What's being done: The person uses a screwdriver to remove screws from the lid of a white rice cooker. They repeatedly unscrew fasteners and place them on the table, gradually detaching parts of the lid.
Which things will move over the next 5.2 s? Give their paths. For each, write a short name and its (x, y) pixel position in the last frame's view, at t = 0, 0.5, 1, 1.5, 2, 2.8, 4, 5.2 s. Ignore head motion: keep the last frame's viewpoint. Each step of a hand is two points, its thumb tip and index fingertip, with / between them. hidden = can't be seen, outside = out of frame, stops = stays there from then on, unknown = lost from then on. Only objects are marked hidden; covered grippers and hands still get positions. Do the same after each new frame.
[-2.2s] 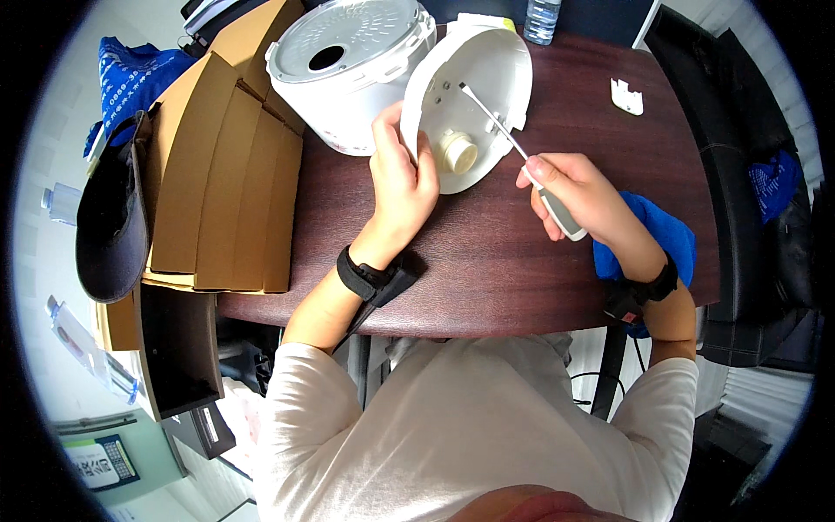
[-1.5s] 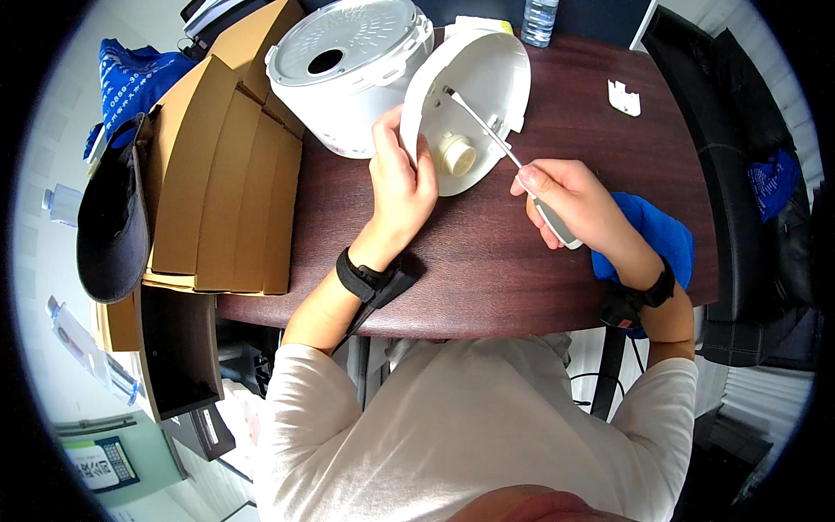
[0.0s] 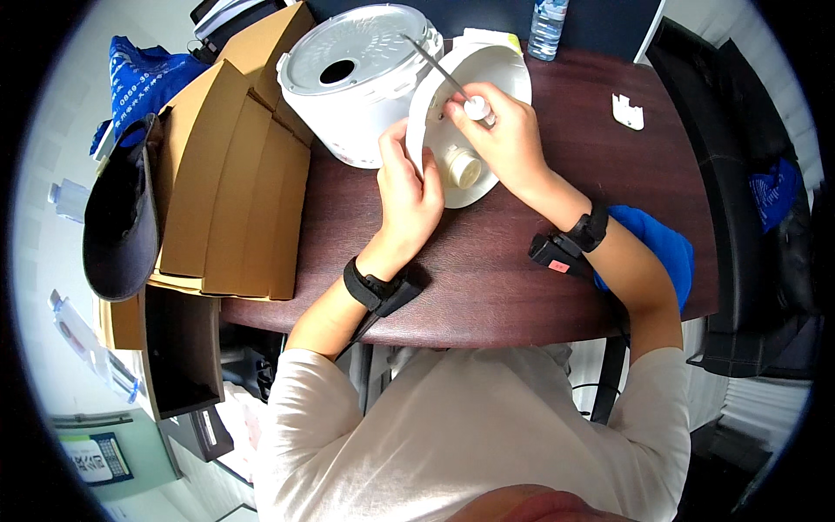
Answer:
white round rice cooker lid: (467, 125) (466, 125) (466, 126) (481, 137) (497, 159) (514, 173) (510, 154) (497, 147)
gray and white screwdriver: (465, 93) (452, 105) (448, 112) (604, 88) (651, 104) (642, 108) (560, 186) (552, 200)
left hand: (426, 151)/(412, 120) (427, 149)/(412, 121) (426, 150)/(411, 121) (429, 154)/(417, 126) (444, 161)/(437, 143) (456, 165)/(454, 156) (460, 164)/(466, 156) (459, 157)/(462, 144)
right hand: (451, 109)/(462, 97) (448, 112)/(459, 97) (452, 114)/(460, 99) (589, 95)/(592, 101) (638, 110)/(641, 115) (640, 125)/(641, 126) (580, 199)/(567, 178) (569, 213)/(566, 201)

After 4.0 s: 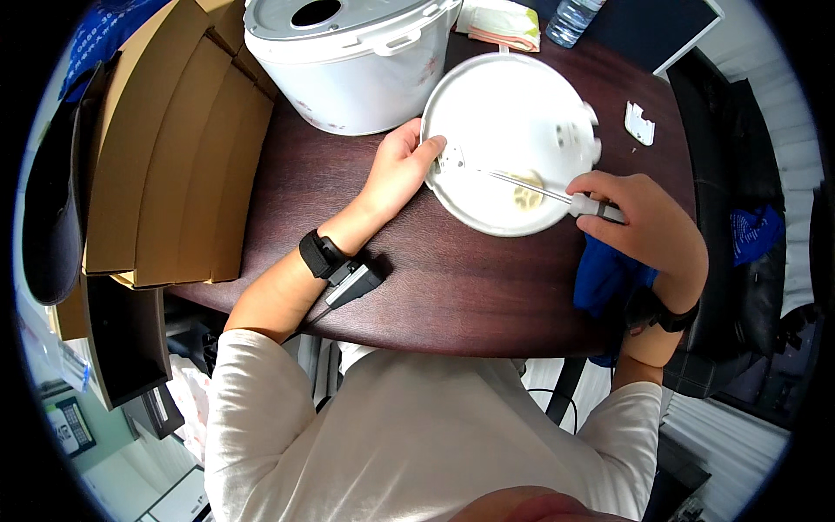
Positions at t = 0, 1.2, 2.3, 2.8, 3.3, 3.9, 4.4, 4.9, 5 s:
white round rice cooker lid: (508, 144) (499, 135) (526, 152) (534, 129) (517, 116) (512, 116) stops
gray and white screwdriver: (564, 198) (551, 212) (554, 249) (544, 225) (551, 202) (565, 176) (572, 191) (579, 153) (573, 148)
left hand: (447, 144)/(455, 135) (451, 139)/(455, 123) (484, 174)/(536, 79) (504, 136)/(538, 44) (477, 102)/(522, 26) (488, 106)/(520, 23) (483, 104)/(523, 22) (475, 98)/(513, 20) (471, 96)/(505, 19)
right hand: (583, 218)/(573, 190) (568, 233)/(566, 215) (570, 258)/(556, 280) (560, 236)/(545, 258) (566, 205)/(560, 235) (588, 202)/(605, 193) (600, 221)/(605, 192) (610, 179)/(623, 150) (608, 176)/(617, 145)

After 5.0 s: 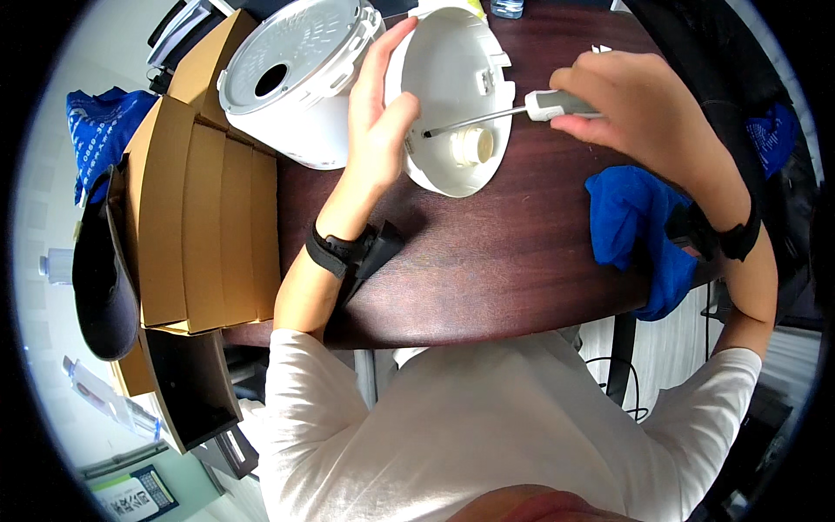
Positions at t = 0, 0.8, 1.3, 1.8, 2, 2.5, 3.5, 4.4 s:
gray and white screwdriver: (522, 108) (543, 138) (538, 127) (529, 138) (531, 158) (544, 156) (544, 149) (551, 131)
right hand: (567, 121)/(561, 89) (593, 139)/(586, 129) (586, 108)/(575, 99) (559, 144)/(549, 129) (572, 205)/(564, 176) (614, 160)/(596, 138) (599, 183)/(602, 145) (620, 136)/(615, 100)

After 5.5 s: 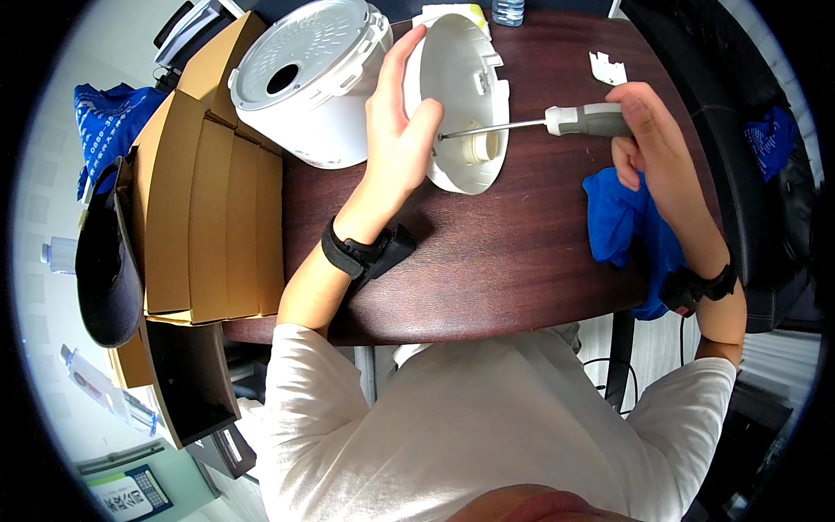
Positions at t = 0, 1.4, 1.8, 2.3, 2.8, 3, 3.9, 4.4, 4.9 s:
gray and white screwdriver: (547, 121) (553, 132) (552, 135) (555, 141) (555, 151) (562, 145) (463, 110) (561, 69) (579, 74)
left hand: (431, 101)/(421, 30) (434, 104)/(424, 29) (431, 102)/(420, 30) (437, 108)/(429, 32) (434, 103)/(425, 29) (433, 102)/(420, 25) (437, 105)/(422, 31) (433, 102)/(422, 27) (402, 87)/(412, 22)
right hand: (628, 104)/(604, 98) (614, 116)/(602, 97) (613, 130)/(598, 106) (614, 126)/(601, 103) (601, 157)/(580, 155) (609, 158)/(585, 144) (445, 136)/(446, 133) (537, 83)/(547, 100) (565, 83)/(574, 96)

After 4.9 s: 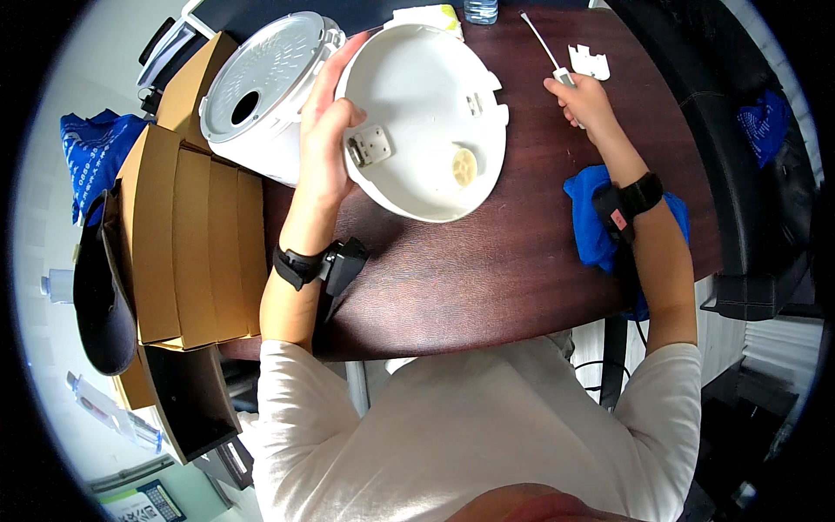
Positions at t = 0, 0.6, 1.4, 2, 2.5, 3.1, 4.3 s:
white round rice cooker lid: (421, 123) (429, 150) (431, 126) (435, 137) (438, 138) (439, 138) (434, 145)
gray and white screwdriver: (558, 70) (549, 66) (551, 131) (555, 146) (558, 147) (556, 147) (576, 155)
left hand: (359, 108)/(368, 36) (377, 112)/(402, 57) (377, 116)/(384, 55) (375, 105)/(379, 59) (376, 111)/(385, 56) (375, 111)/(391, 56) (385, 127)/(416, 57)
right hand: (544, 81)/(555, 93) (555, 84)/(550, 84) (567, 142)/(576, 162) (570, 160)/(577, 173) (574, 160)/(581, 171) (571, 160)/(580, 169) (603, 159)/(591, 167)

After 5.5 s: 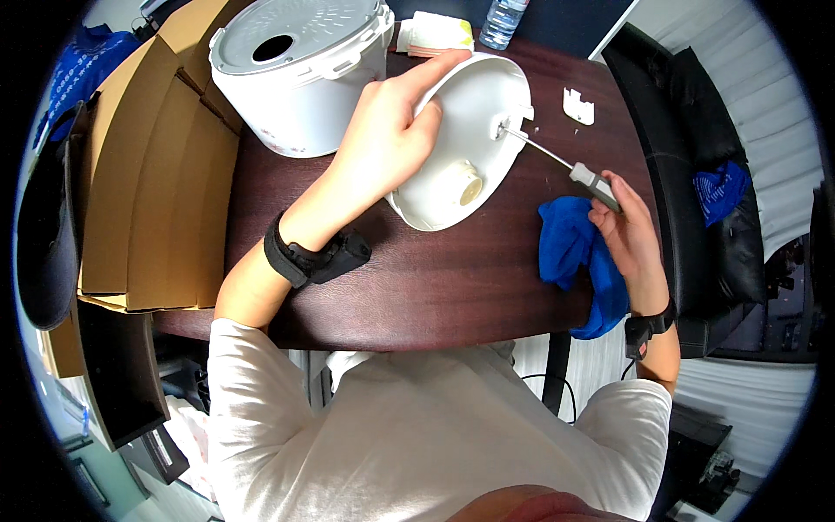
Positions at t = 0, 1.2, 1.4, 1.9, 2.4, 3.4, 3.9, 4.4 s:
gray and white screwdriver: (569, 166) (572, 150) (570, 149) (570, 148) (563, 151) (564, 153) (568, 152) (543, 161)
left hand: (429, 102)/(466, 56) (421, 107)/(458, 54) (422, 107)/(457, 53) (422, 105)/(456, 52) (414, 106)/(447, 56) (415, 106)/(450, 54) (417, 108)/(451, 55) (415, 104)/(457, 55)
right hand: (618, 175)/(600, 173) (603, 171)/(616, 155) (616, 165)/(619, 151) (618, 167)/(620, 148) (609, 167)/(610, 146) (608, 164)/(601, 164) (613, 161)/(609, 154) (598, 164)/(594, 155)

